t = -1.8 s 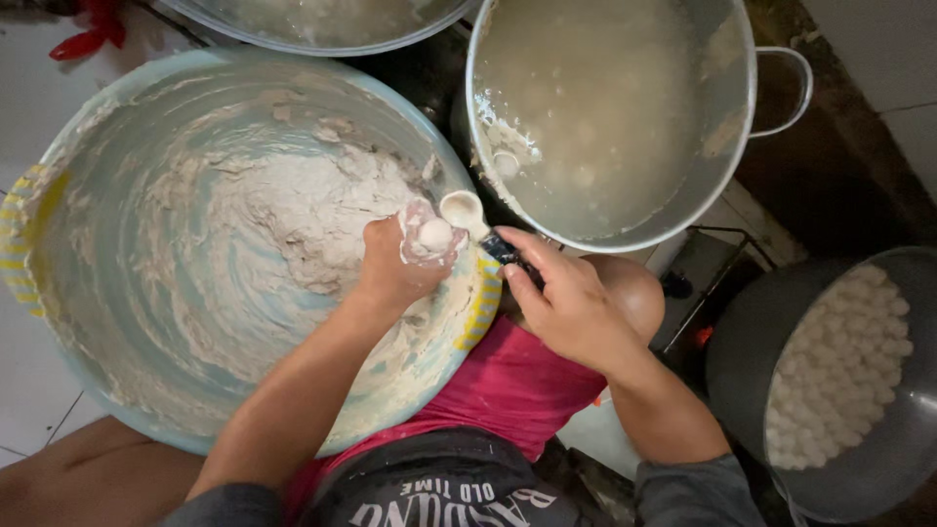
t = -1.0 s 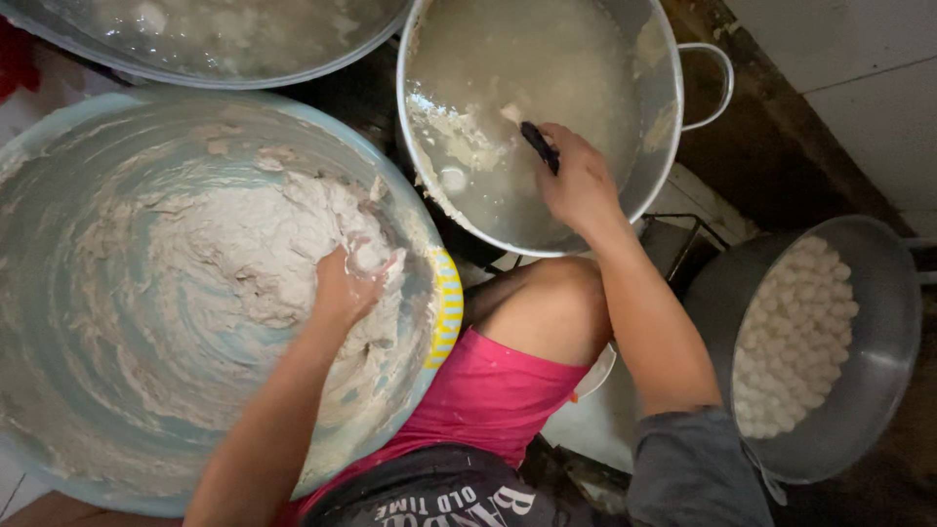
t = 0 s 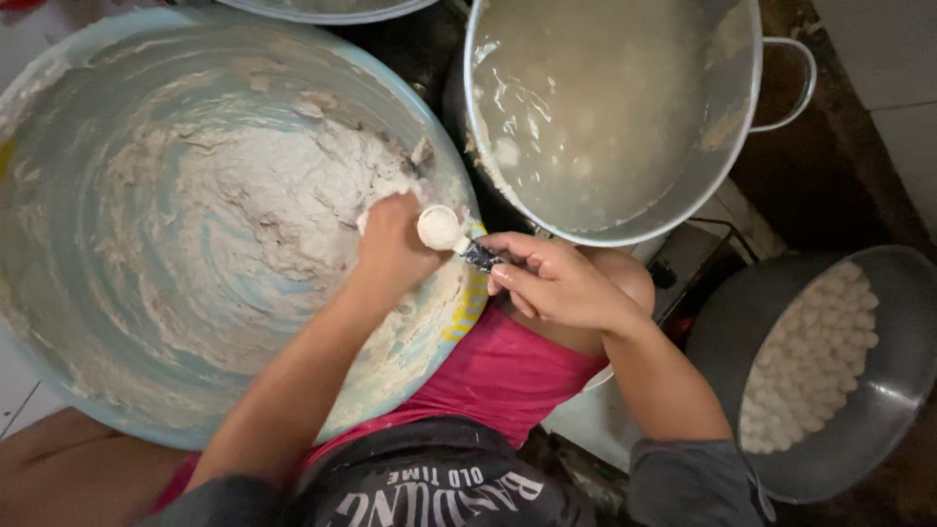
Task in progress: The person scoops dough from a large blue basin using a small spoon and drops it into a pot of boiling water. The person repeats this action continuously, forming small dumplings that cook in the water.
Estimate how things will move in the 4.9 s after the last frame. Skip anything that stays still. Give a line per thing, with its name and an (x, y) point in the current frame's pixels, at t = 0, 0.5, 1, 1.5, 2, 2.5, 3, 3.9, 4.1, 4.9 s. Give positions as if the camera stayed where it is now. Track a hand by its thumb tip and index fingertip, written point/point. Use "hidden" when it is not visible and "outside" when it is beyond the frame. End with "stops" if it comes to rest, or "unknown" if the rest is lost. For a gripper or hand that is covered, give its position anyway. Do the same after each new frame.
small white spoon with black handle: (460, 244) (444, 257) (420, 223) (384, 171) (597, 160) (454, 235) (476, 208) (462, 220) (454, 236) (634, 107)
mass of pale sticky dough: (293, 193) (332, 208) (333, 219) (324, 235) (323, 215) (293, 190) (299, 177) (298, 181) (304, 183) (316, 185)
left hand: (439, 233)/(429, 213) (270, 171)/(245, 137) (339, 273)/(322, 235) (283, 262)/(241, 236) (318, 196)/(342, 190) (437, 236)/(411, 228) (401, 222)/(373, 197) (437, 224)/(419, 213) (439, 234)/(430, 225) (426, 249)/(413, 244)
right hand: (496, 273)/(472, 245) (473, 295)/(452, 254) outside (424, 206)/(442, 158) (608, 214)/(615, 173) (485, 270)/(474, 233) (510, 240)/(489, 209) (494, 256)/(484, 217) (487, 266)/(470, 235) (641, 142)/(659, 110)

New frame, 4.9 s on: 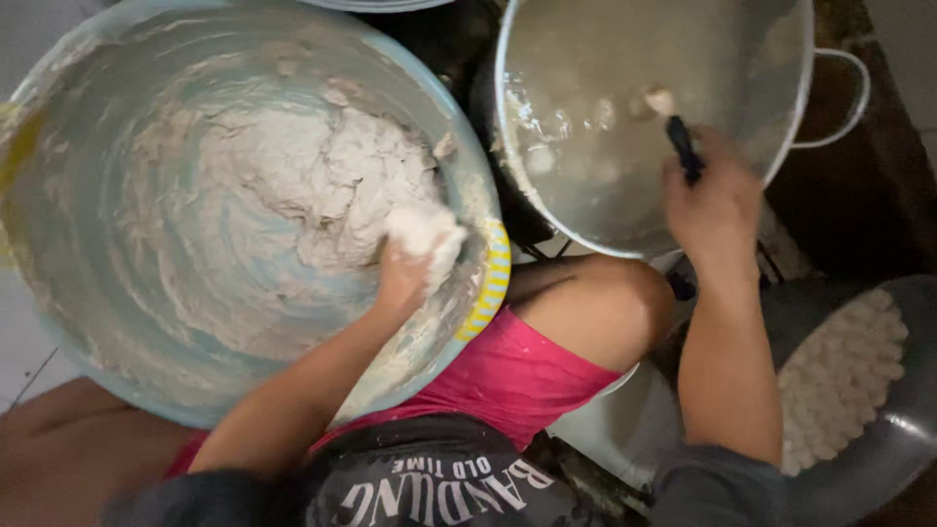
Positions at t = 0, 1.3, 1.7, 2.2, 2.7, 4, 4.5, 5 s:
small white spoon with black handle: (671, 120) (611, 149) (508, 224) (553, 169) (499, 216) (516, 123) (431, 139) (260, 171)
mass of pale sticky dough: (340, 179) (354, 184) (334, 173) (335, 168) (326, 175) (311, 165) stops
left hand: (444, 250)/(432, 244) (361, 184)/(344, 186) (469, 214)/(447, 215) (445, 200)/(411, 194) (464, 215)/(445, 219) (422, 212)/(420, 193) (337, 186)/(351, 184) (342, 168)/(337, 169)
right hand: (675, 157)/(697, 125) (633, 189)/(636, 152) (543, 255)/(538, 222) (572, 213)/(572, 171) (533, 249)/(528, 211) (542, 187)/(551, 143) (278, 325)/(238, 251) (346, 249)/(340, 189)

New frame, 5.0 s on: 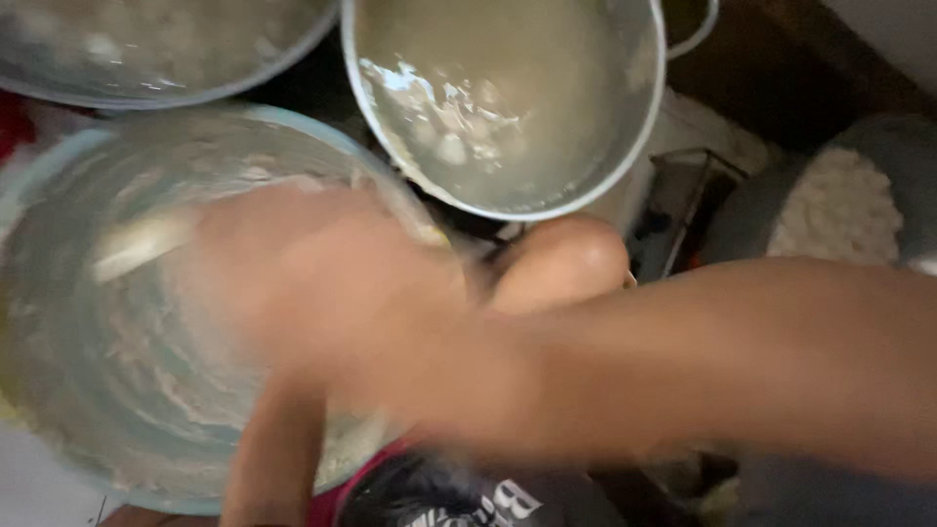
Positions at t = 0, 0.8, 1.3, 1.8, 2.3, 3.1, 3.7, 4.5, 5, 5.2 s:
small white spoon with black handle: (154, 239) (402, 237) (493, 39) (411, 193) (445, 110) (403, 218) (452, 38) (451, 120) (412, 199) (416, 214)
mass of pale sticky dough: (268, 233) (259, 229) (287, 238) (248, 222) (270, 227) (257, 232) (280, 235) (274, 223) (263, 231) (264, 230)
left hand: (294, 228)/(291, 231) (405, 245)/(391, 231) (323, 200)/(294, 200) (397, 203)/(372, 208) (373, 215)/(353, 215) (394, 227)/(362, 212) (370, 221)/(357, 213) (391, 201)/(364, 206) (410, 207)/(388, 210) (418, 214)/(400, 207)
right hand: (256, 277)/(240, 232) (441, 255)/(415, 226) (520, 71)/(510, 33) (454, 214)/(432, 182) (476, 148)/(460, 105) (438, 228)/(412, 214) (482, 73)/(477, 33) (484, 155)/(466, 121) (458, 219)/(433, 184) (454, 233)/(429, 208)

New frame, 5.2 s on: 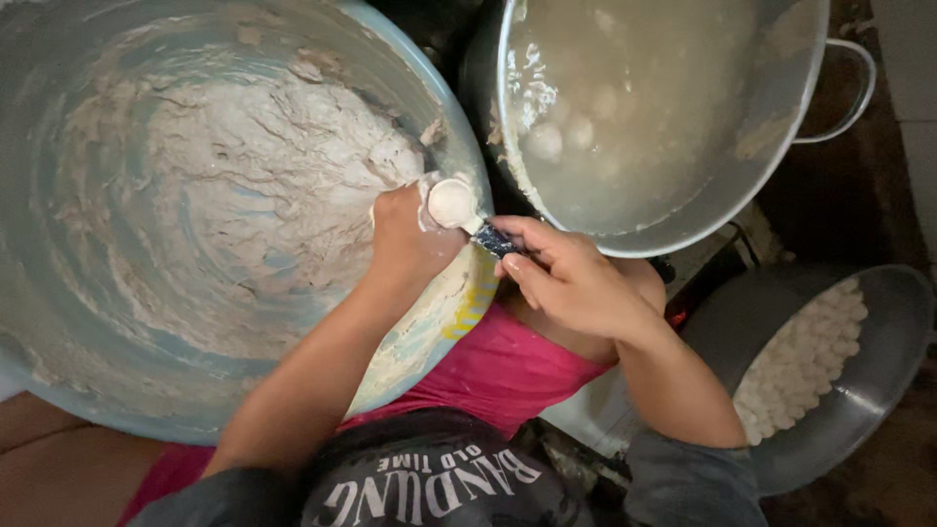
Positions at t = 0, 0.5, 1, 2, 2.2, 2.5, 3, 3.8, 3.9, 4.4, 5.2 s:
small white spoon with black handle: (474, 224) (637, 97) (661, 125) (623, 177) (667, 138) (659, 146) (497, 264) (528, 256) (510, 252) (590, 201) (491, 258)
mass of pale sticky dough: (293, 168) (289, 172) (328, 188) (325, 196) (334, 193) (321, 184) (325, 187) (321, 187) (321, 182) (330, 191) (317, 178)
left hand: (464, 213)/(449, 198) (429, 206)/(410, 203) (234, 191)/(220, 181) (408, 204)/(393, 194) (377, 165)/(365, 171) (442, 209)/(431, 208) (473, 241)/(466, 232) (481, 240)/(450, 232) (482, 246)/(459, 228) (399, 143)/(344, 119) (474, 255)/(460, 234)
right hand: (508, 260)/(489, 221) (633, 155)/(649, 113) (663, 169)/(676, 142) (612, 227)/(633, 184) (667, 185)/(682, 144) (647, 205)/(659, 170) (527, 300)/(516, 261) (560, 292)/(562, 254) (537, 296)/(537, 253) (608, 247)/(602, 212) (518, 293)/(509, 258)

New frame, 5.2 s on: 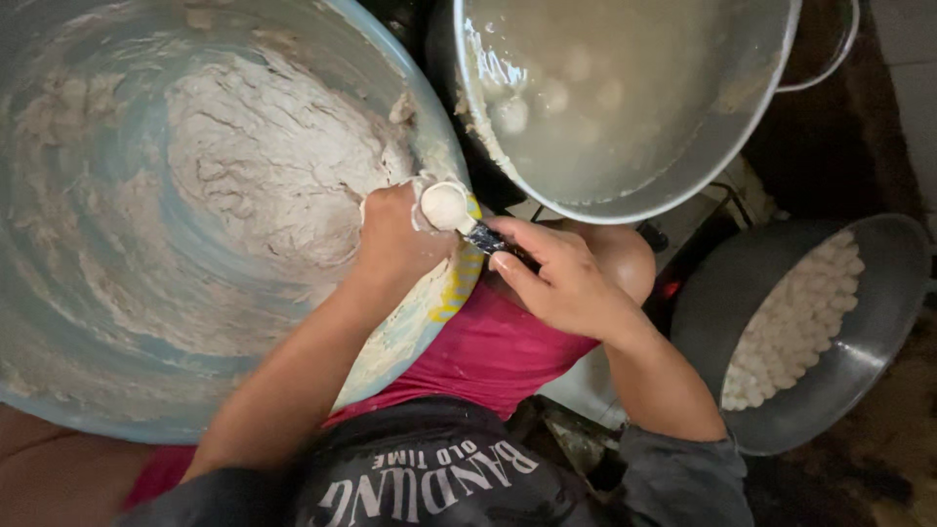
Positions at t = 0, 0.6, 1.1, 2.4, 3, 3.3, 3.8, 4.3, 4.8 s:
small white spoon with black handle: (468, 227) (596, 153) (463, 213) (473, 179) (552, 45) (548, 96) (451, 176) outside (473, 154)
mass of pale sticky dough: (281, 158) (300, 159) (278, 152) (277, 131) (280, 137) (266, 137) (267, 128) (303, 156) (267, 129)
left hand: (455, 228)/(438, 207) (293, 170)/(263, 163) (439, 214)/(412, 204) (431, 176)/(400, 176) (402, 145)/(379, 129) (408, 158)/(386, 152) (423, 173)/(399, 149) (306, 132)/(302, 109) (444, 159)/(417, 155)
right hand: (499, 260)/(487, 225) (624, 191)/(630, 156) (498, 253)/(483, 206) (517, 219)/(504, 181) (577, 106)/(571, 47) (561, 147)/(558, 100) (495, 207)/(467, 176) (559, 57)/(569, 11) (518, 193)/(506, 155)

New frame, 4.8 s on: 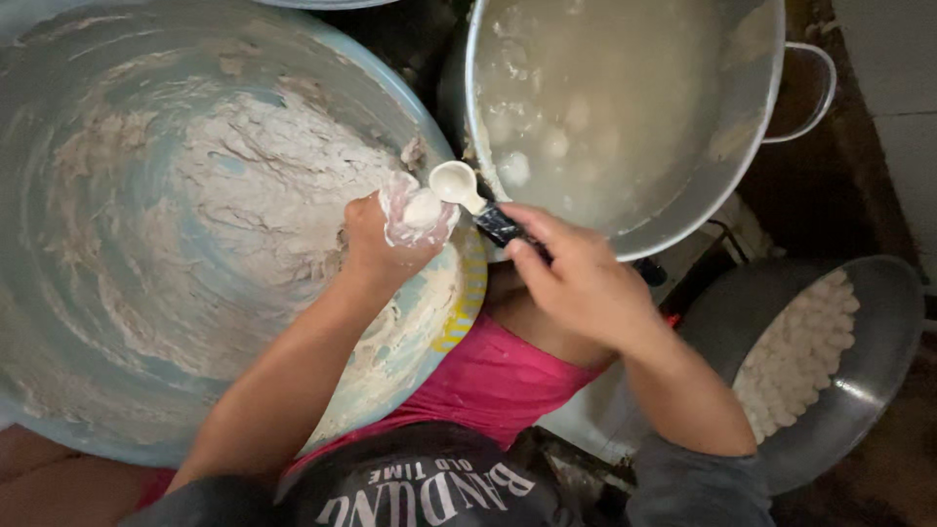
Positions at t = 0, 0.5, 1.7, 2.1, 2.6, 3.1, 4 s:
small white spoon with black handle: (477, 206) (543, 136) (609, 107) (484, 237) (450, 264) (656, 138) (427, 303)
mass of pale sticky dough: (286, 179) (301, 185) (311, 192) (286, 196) (292, 186) (315, 202) (341, 206)
left hand: (449, 207)/(425, 203) (410, 193)/(383, 180) (322, 212)/(282, 203) (433, 229)/(410, 216) (399, 227)/(380, 210) (377, 170)/(372, 141) (333, 193)/(288, 151)
right hand: (519, 244)/(509, 208) (563, 186)/(560, 150) (624, 149)/(639, 114) (515, 273)/(513, 234) (486, 296)/(469, 252) (667, 177)/(674, 149) (449, 336)/(433, 288)

